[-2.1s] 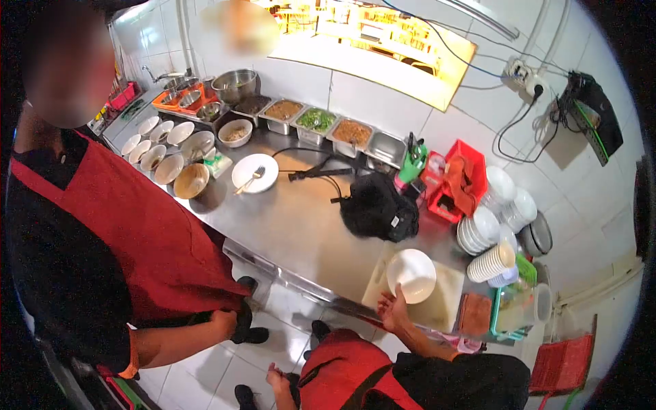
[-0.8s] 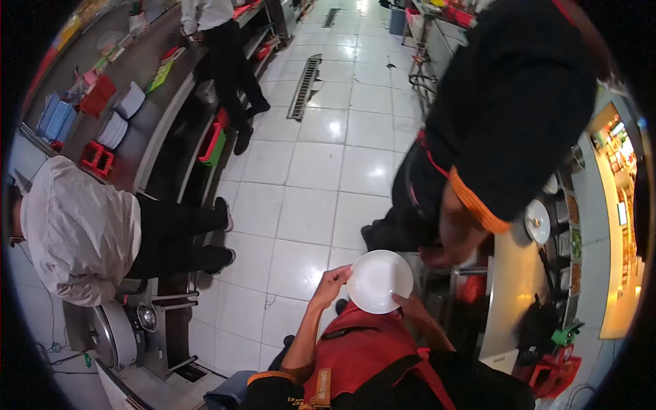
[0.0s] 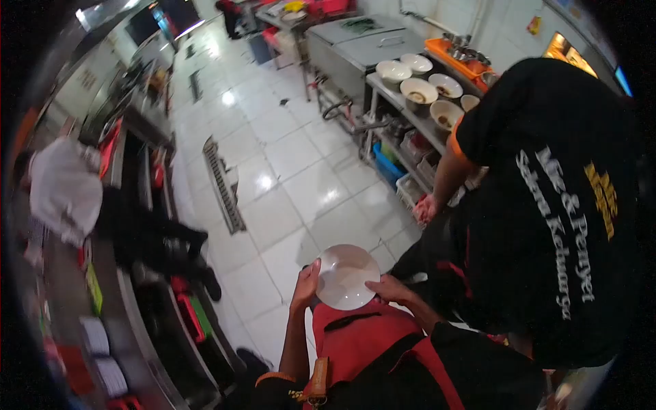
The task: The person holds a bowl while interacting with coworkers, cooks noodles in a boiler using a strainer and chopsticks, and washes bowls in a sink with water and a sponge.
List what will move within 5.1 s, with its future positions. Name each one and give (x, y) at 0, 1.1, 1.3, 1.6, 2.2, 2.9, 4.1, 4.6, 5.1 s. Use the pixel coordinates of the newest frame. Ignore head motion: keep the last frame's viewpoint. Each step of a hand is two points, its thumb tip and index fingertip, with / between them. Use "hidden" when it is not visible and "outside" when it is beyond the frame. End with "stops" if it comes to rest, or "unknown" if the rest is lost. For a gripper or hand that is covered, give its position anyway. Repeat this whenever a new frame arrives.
white bowl: (345, 277) (282, 63) (281, 51) (288, 38) outside outside stops
steel boiler lid: hidden (348, 33) (348, 33) (348, 33) (348, 33) (348, 33) (350, 29) (363, 25) (373, 29)
green cloth: (359, 26) (359, 26) (359, 26) (359, 26) (359, 26) (359, 26) (360, 27) (374, 25) (387, 32)
left hand: (317, 258)/(327, 262) (273, 67)/(276, 72) (273, 52)/(276, 58) (284, 36)/(287, 40) outside/(281, 2) outside outside outside outside
right hand: (366, 280)/(371, 291) (297, 65)/(299, 74) (292, 55)/(292, 62) (295, 41)/(293, 47) (287, 7)/(287, 9) (311, 19)/(313, 17) (362, 23)/(369, 27) (380, 23)/(387, 27) (394, 31)/(401, 37)

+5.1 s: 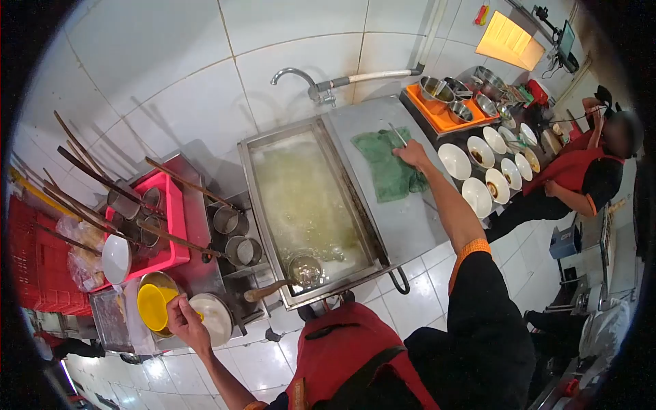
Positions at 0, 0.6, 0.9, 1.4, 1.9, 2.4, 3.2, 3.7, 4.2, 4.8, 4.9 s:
wooden-handled noodle strainer: (294, 277) (293, 277) (293, 271) (298, 268) (296, 268) (297, 270) (294, 271) (289, 239) (296, 250) stops
long metal chopsticks: hidden (404, 118) (461, 224) (347, 268) (354, 266) (347, 274) (375, 275) (409, 288) (380, 310) (366, 299) (366, 296)
left hand: (181, 301)/(186, 297) (287, 273)/(278, 268) (266, 254)/(276, 273) (273, 251)/(281, 271) (274, 253)/(283, 271) (276, 255)/(280, 274) (270, 260)/(274, 278) (277, 276)/(271, 289) (260, 283)/(264, 282) (256, 267)/(260, 278) (254, 266)/(258, 279)
right hand: (394, 151)/(405, 149) (407, 131)/(416, 135) (429, 206)/(418, 217) (343, 260)/(337, 256) (350, 260)/(343, 261) (346, 265)/(339, 267) (385, 271)/(376, 271) (422, 283)/(412, 284) (372, 288)/(364, 287) (362, 290)/(356, 287) (361, 290)/(355, 286)

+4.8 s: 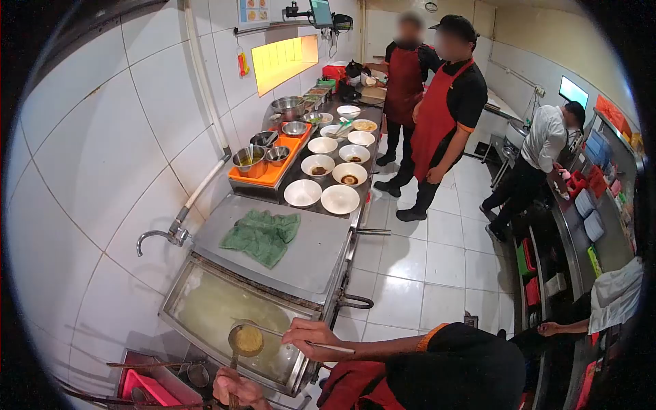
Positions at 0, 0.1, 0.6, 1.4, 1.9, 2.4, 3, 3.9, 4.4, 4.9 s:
wooden-handled noodle strainer: (240, 347) (240, 348) (242, 349) (241, 348) (241, 347) (242, 345) (240, 349) (230, 346) (223, 339) (225, 341)
long metal chopsticks: (302, 341) (300, 340) (298, 340) (301, 339) (301, 338) (305, 332) (250, 342) (272, 359) (264, 363) (258, 358)
left hand: (219, 379)/(232, 384) (218, 379)/(232, 386) (223, 380)/(234, 385) (223, 378)/(232, 378) (224, 380)/(234, 378) (240, 373)/(242, 375) (282, 369)/(271, 381) (291, 386)/(283, 382) (245, 390)/(258, 381) (251, 389)/(257, 397)
right hand: (294, 339)/(286, 340) (294, 339)/(286, 340) (292, 339)/(283, 340) (294, 339)/(286, 339) (295, 337)/(288, 336) (296, 324)/(287, 321) (250, 349)/(259, 351) (239, 365)/(247, 363) (230, 363)/(238, 358) (226, 359)/(239, 359)

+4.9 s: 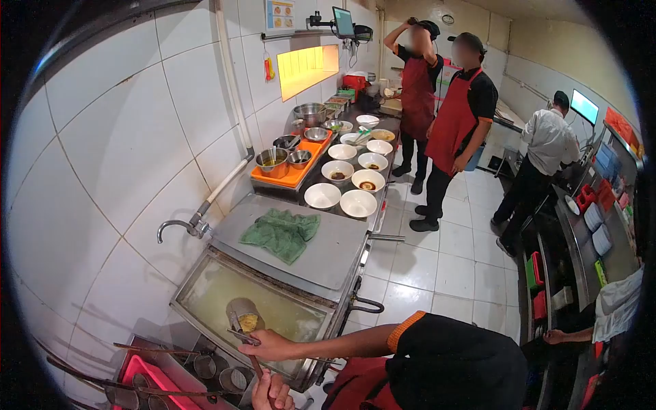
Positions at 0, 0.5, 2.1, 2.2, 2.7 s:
wooden-handled noodle strainer: (244, 325) (238, 322) hidden hidden (295, 248)
long metal chopsticks: (272, 347) (324, 307) hidden hidden (368, 135)
right hand: (240, 346)/(253, 348) (308, 310)/(302, 323) unknown

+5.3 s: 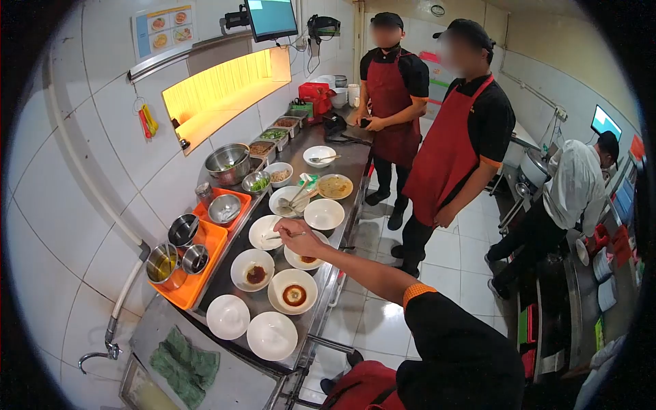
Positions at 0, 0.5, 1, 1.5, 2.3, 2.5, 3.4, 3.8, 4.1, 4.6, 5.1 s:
wooden-handled noodle strainer: hidden hidden outside (173, 290) (246, 260) (248, 259) (250, 248) (246, 248) (238, 236) stops
long metal chopsticks: hidden hidden (298, 228) (337, 237) (370, 252) (367, 254) (360, 259) (313, 284) (285, 269) (284, 275) (284, 266)

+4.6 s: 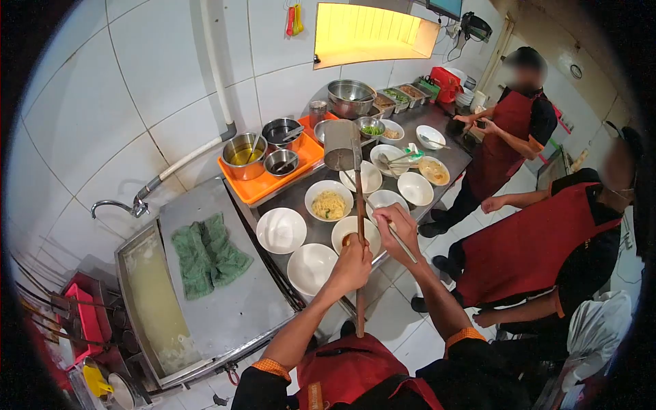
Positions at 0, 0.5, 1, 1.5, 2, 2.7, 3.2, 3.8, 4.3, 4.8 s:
wooden-handled noodle strainer: (352, 164) (353, 166) (344, 169) (305, 153) (107, 370) (129, 357) (108, 354) (78, 375) (85, 327) (90, 321)
long metal chopsticks: (384, 220) (388, 212) (383, 225) (392, 255) (359, 320) (222, 398) (210, 399) (176, 386) (163, 390) (144, 385)
left hand: (367, 249)/(362, 245) (364, 249)/(359, 245) (357, 251)/(355, 246) (331, 274)/(332, 271) (121, 394)/(127, 400) (135, 374)/(138, 381) (137, 382)/(140, 386) (66, 358)/(68, 364) (56, 297)/(52, 293) (50, 293)/(48, 288)
right hand: (382, 216)/(381, 211) (383, 207)/(383, 202) (385, 224)/(384, 219) (408, 256)/(405, 254) (389, 328)/(385, 320) (237, 406)/(234, 398) (218, 404)/(217, 397) (182, 393)/(184, 386) (171, 401)/(172, 397) (124, 364)/(131, 353)

